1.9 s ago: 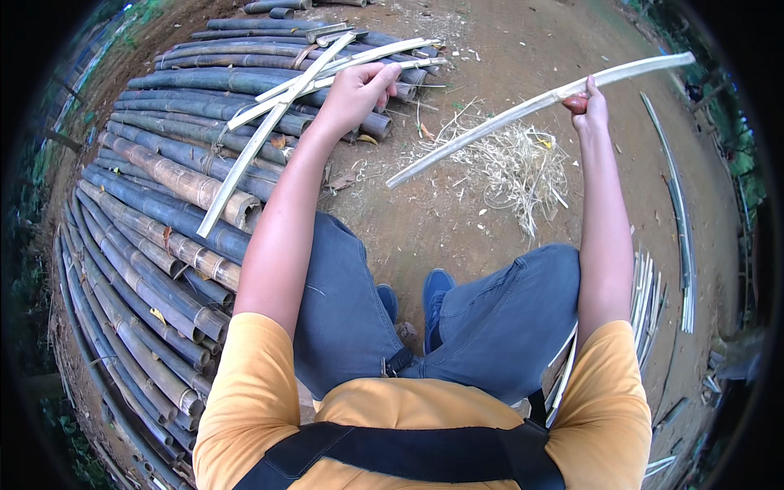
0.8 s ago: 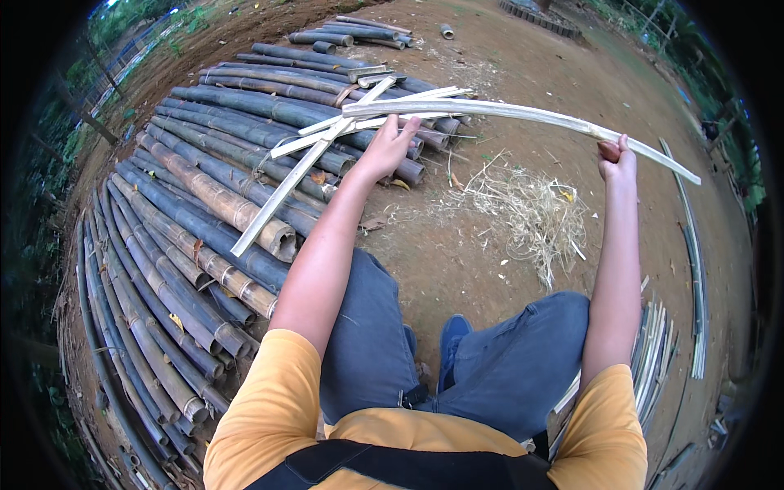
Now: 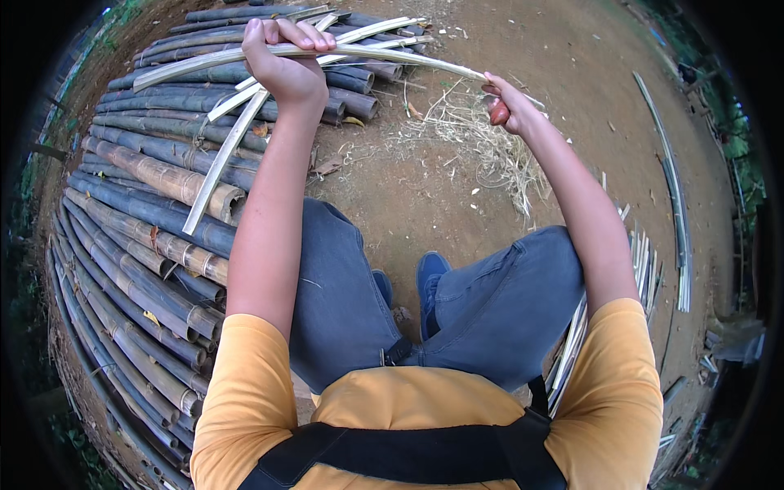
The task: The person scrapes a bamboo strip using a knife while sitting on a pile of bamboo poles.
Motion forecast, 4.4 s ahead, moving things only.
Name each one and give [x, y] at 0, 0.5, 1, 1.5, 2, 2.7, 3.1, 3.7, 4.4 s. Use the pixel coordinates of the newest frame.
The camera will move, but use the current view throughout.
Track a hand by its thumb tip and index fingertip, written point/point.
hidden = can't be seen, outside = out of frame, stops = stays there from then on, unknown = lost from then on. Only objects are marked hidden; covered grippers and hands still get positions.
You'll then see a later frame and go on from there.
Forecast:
long pale bamboo strip: [361, 51] [315, 72] [304, 71] [317, 85] [317, 91] [317, 90] [309, 90] [317, 85] [305, 87]
knife with reddish-brown handle: [497, 110] [492, 133] [499, 95] [389, 110] [383, 114] [384, 115] [363, 113] [382, 107] [382, 114]
left hand: [249, 27]/[276, 37] [205, 42]/[245, 60] [208, 40]/[237, 59] [226, 47]/[243, 68] [211, 59]/[228, 74] [211, 56]/[228, 75] [208, 58]/[226, 72] [221, 49]/[239, 67] [218, 51]/[237, 75]
right hand: [485, 67]/[478, 84] [483, 126]/[482, 131] [509, 110]/[516, 97] [420, 146]/[423, 142] [409, 156]/[408, 147] [410, 151]/[410, 145] [409, 153]/[405, 146] [402, 144]/[410, 138] [411, 148]/[417, 148]

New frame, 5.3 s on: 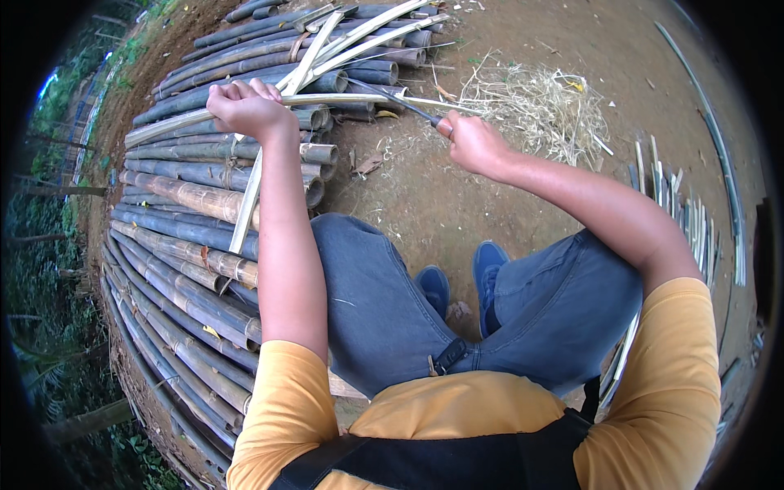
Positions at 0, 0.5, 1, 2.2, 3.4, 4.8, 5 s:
long pale bamboo strip: [309, 98] [307, 95] [306, 89] [314, 90] [328, 70] [316, 76] [316, 75]
knife with reddish-brown handle: [410, 107] [393, 108] [408, 95] [409, 91] [439, 78] [413, 84] [439, 91]
left hand: [213, 88]/[237, 101] [214, 80]/[239, 96] [225, 69]/[253, 82] [236, 76]/[249, 86] [210, 76]/[262, 49] [223, 55]/[249, 70] [222, 54]/[249, 70]
right hand: [452, 136]/[457, 132] [452, 142]/[453, 133] [451, 125]/[454, 125] [463, 114]/[462, 114] [491, 95]/[478, 93] [463, 114]/[465, 111] [473, 117]/[478, 118]

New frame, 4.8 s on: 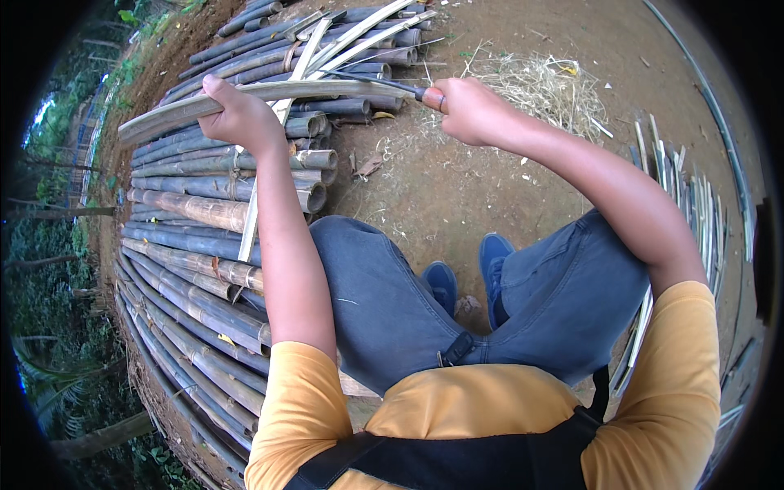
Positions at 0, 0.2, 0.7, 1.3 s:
knife with reddish-brown handle: [394, 85] [421, 88] [432, 91] [425, 91]
right hand: [446, 108]/[448, 105] [458, 111]/[463, 111] [469, 112]/[468, 113] [461, 113]/[470, 118]

